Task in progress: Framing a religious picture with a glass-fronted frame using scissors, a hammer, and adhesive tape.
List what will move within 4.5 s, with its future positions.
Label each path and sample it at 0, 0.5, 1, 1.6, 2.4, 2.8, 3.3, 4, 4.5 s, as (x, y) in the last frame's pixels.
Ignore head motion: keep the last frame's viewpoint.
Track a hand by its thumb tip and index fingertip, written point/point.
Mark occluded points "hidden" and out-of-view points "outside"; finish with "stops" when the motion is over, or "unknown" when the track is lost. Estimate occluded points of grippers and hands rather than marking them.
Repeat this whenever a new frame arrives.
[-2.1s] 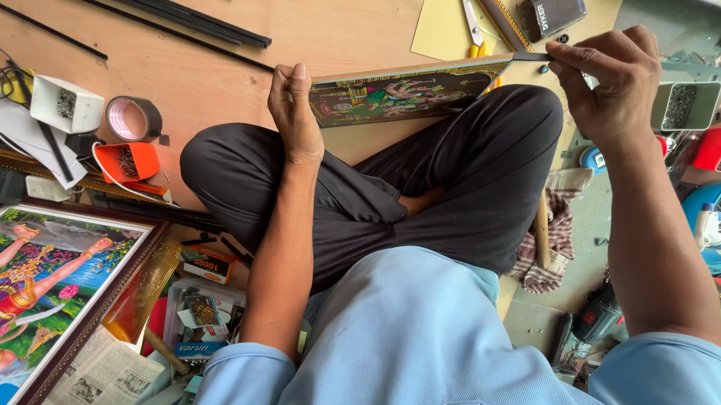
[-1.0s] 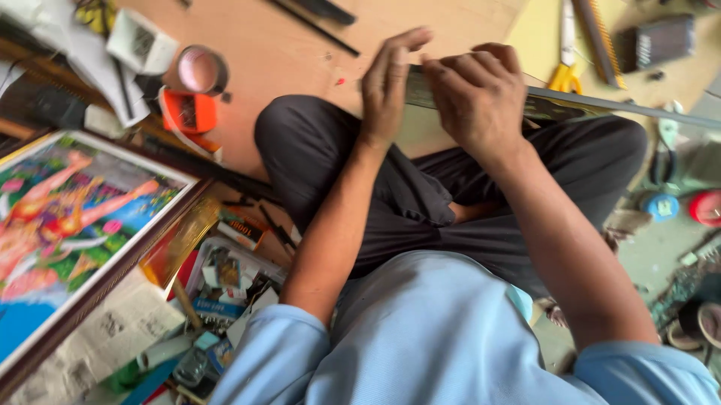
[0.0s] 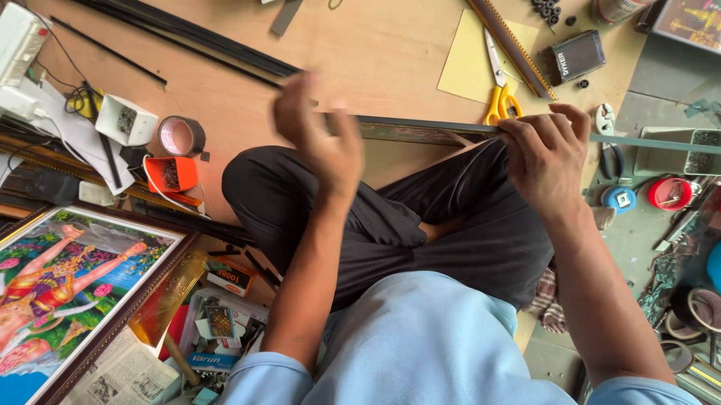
glass-fronted religious picture panel: (411, 132) (399, 127) (408, 125) (406, 122) (372, 127) stops
long black edging strip: (563, 135) (553, 130) (551, 119) (561, 123) (522, 101) (532, 105) (512, 98) (508, 107) (645, 57)
yellow-handled scissors: (499, 83) (499, 83) (499, 83) (499, 83) (504, 75) (493, 74) (504, 200) (474, 149) (500, 75)
wooden-handled hammer: (561, 244) (570, 235) (578, 227) (645, 227) (608, 203) stops
left hand: (333, 92)/(313, 64) (504, 127)/(520, 112) (515, 120)/(523, 111) (513, 128)/(514, 112) (470, 108)/(474, 98) (471, 112)/(473, 106) (475, 104)/(476, 91) (469, 107)/(465, 105) (443, 95)/(473, 66)
right hand: (502, 131)/(505, 127) (541, 136)/(562, 116) (569, 242)/(588, 235) (596, 152)/(594, 130) (502, 109)/(520, 105) (494, 95)/(492, 101) (498, 231)/(489, 226) (464, 199)/(468, 177) (505, 112)/(516, 98)

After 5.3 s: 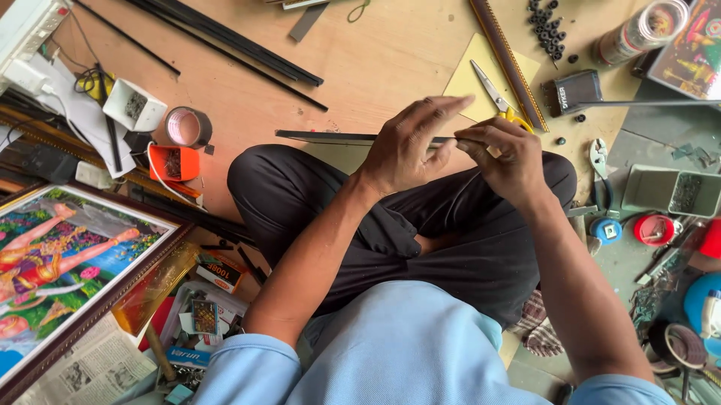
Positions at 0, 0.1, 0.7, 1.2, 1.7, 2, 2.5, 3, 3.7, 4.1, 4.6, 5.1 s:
glass-fronted religious picture panel: (366, 141) (360, 137) (410, 142) (423, 140) (426, 138) (425, 141) (422, 141) (425, 147) (415, 137) stops
short black edging strip: (360, 136) (358, 132) (432, 142) (434, 134) (431, 130) (429, 131) (427, 133) (428, 137) (417, 131) stops
left hand: (451, 141)/(470, 96) (444, 147)/(446, 114) (420, 142)/(418, 126) (430, 138)/(423, 125) (425, 132)/(420, 128) (426, 134)/(421, 129) (425, 135)/(419, 129) (423, 136)/(419, 133) (418, 134)/(420, 126) (419, 136)/(422, 128) stops
right hand: (462, 146)/(463, 133) (460, 141)/(463, 130) (513, 155)/(519, 151) (688, 208)/(688, 206) (680, 197)/(685, 197) (699, 212)/(695, 208) outside/(707, 214) (646, 176)/(647, 177) (429, 128)/(435, 133) (425, 128)/(433, 132) (421, 129)/(432, 131) (421, 134)/(433, 134)

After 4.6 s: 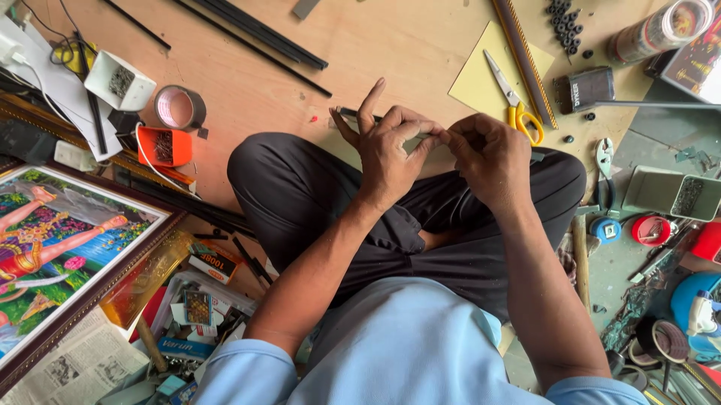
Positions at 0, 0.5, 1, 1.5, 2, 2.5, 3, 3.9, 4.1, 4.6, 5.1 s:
glass-fronted religious picture panel: (428, 137) (430, 142) (445, 142) (443, 147) (437, 150) (439, 147) (442, 152) (441, 141) (443, 145) (428, 132) (473, 143)
short black edging strip: (431, 132) (432, 135) (452, 137) (450, 139) (447, 142) (445, 139) (447, 143) (443, 132) (446, 135) (422, 129) hidden
wooden-handled hammer: (580, 256) (580, 256) (580, 256) (592, 254) (512, 191) (479, 186) (484, 184) (530, 177) (617, 189) (600, 248) (579, 279)
left hand: (439, 140)/(441, 137) (441, 141)/(440, 139) (449, 139)/(444, 137) (444, 139)/(441, 138) (443, 138)/(438, 137) (443, 138)/(439, 136) (443, 136)/(437, 130) (425, 130)/(439, 128) (430, 133)/(439, 129) (491, 149)/(495, 133) (425, 126)/(399, 119)
right hand: (442, 135)/(452, 137) (441, 140)/(453, 141) (599, 229)/(624, 227) (584, 259)/(601, 251) (535, 212)/(539, 196) (514, 196)/(524, 174) (521, 204)/(526, 179) (535, 204)/(539, 170) (597, 211)/(611, 202) (576, 234)/(588, 229) (623, 137)/(629, 115)

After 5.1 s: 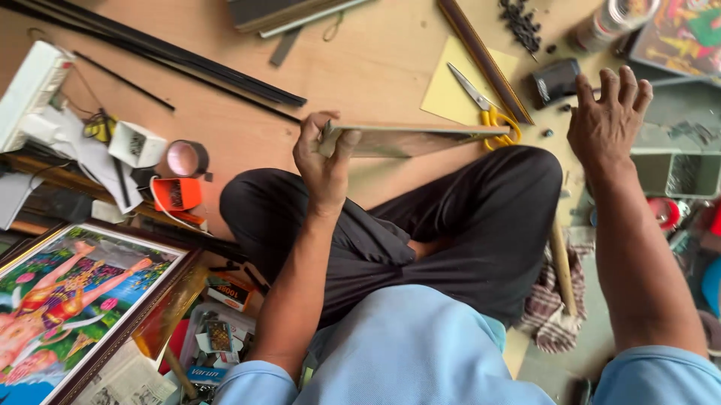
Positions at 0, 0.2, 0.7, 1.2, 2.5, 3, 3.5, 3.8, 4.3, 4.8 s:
glass-fronted religious picture panel: (411, 141) (384, 144) (395, 151) (389, 155) (393, 149) (407, 146) (409, 142) (381, 146) (397, 147) (372, 147)
long black edging strip: (665, 82) (650, 84) (638, 165) (602, 140) (469, 137) (489, 134) (490, 131) (490, 134) (513, 135) (517, 136)
left hand: (361, 132)/(343, 131) (321, 138)/(320, 139) (305, 132)/(332, 137) (307, 133)/(336, 140) (286, 160)/(319, 97) (306, 128)/(330, 97) (300, 126)/(324, 91) (306, 122)/(310, 90) (306, 122)/(309, 93) (470, 142)/(482, 109)
right hand: (586, 111)/(585, 89) (567, 103)/(563, 101) (503, 129)/(495, 109) (469, 154)/(462, 136) (324, 141)/(316, 128) (323, 141)/(319, 127) (331, 142)/(318, 125) (372, 136)/(363, 126) (465, 136)/(457, 125) (465, 145)/(460, 136)

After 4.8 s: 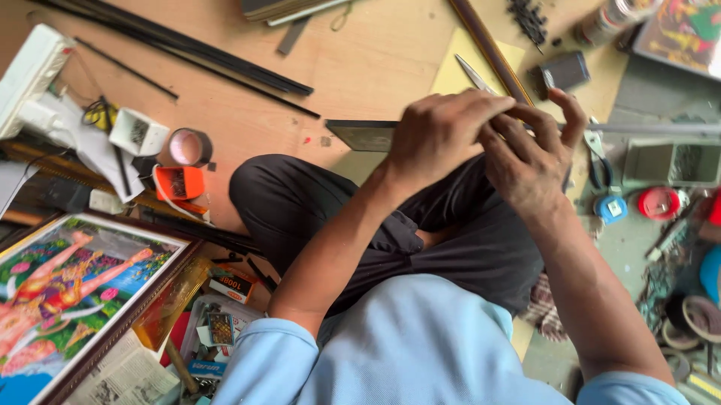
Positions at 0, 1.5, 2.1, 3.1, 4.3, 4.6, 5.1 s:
glass-fronted religious picture panel: (394, 135) (404, 139) (408, 138) (411, 140) (403, 136) (404, 139) (413, 142)
long black edging strip: (541, 126) (524, 140) (537, 143) (537, 144) (624, 115) stops
yellow-handled scissors: (479, 81) (490, 98) (513, 94) (510, 179) (515, 111) (501, 88) (486, 99)
left hand: (494, 131)/(509, 96) (500, 138)/(503, 119) (505, 141)/(508, 125) (512, 137)/(511, 128) (511, 137)/(509, 124) (514, 139)/(508, 130) (507, 119)/(534, 83)
right hand: (488, 134)/(484, 124) (504, 115)/(507, 117) (512, 105)/(502, 106) (496, 237)/(497, 198) (516, 155)/(530, 142) (508, 123)/(516, 117) (554, 107)/(541, 107)

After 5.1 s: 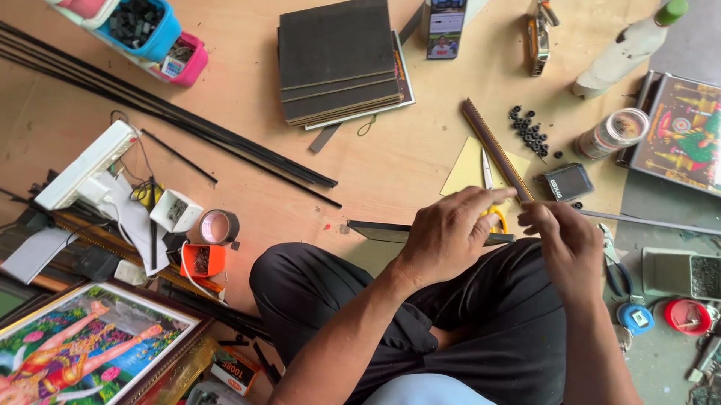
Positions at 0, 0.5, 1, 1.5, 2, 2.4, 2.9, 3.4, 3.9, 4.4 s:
glass-fronted religious picture panel: (415, 233) (405, 234) (430, 236) (431, 232) (432, 236) (427, 234) (425, 235) (424, 239) stops
short black edging strip: (408, 228) (399, 227) (432, 224) (432, 224) (432, 227) (428, 225) (425, 227) (424, 231) stops
left hand: (492, 218)/(511, 191) (483, 222)/(496, 198) (418, 229)/(418, 216) (417, 225)/(415, 215) (414, 228)/(411, 218) (414, 228)/(410, 218) (411, 229)/(409, 220) (412, 233)/(409, 222) stops
right hand: (536, 208)/(526, 207) (499, 237)/(499, 224) (500, 231)/(503, 221) (668, 275)/(674, 272) (680, 307)/(681, 305) (702, 279)/(698, 270) (699, 276)/(699, 270) (709, 282)/(712, 282) outside (485, 226)/(491, 231)

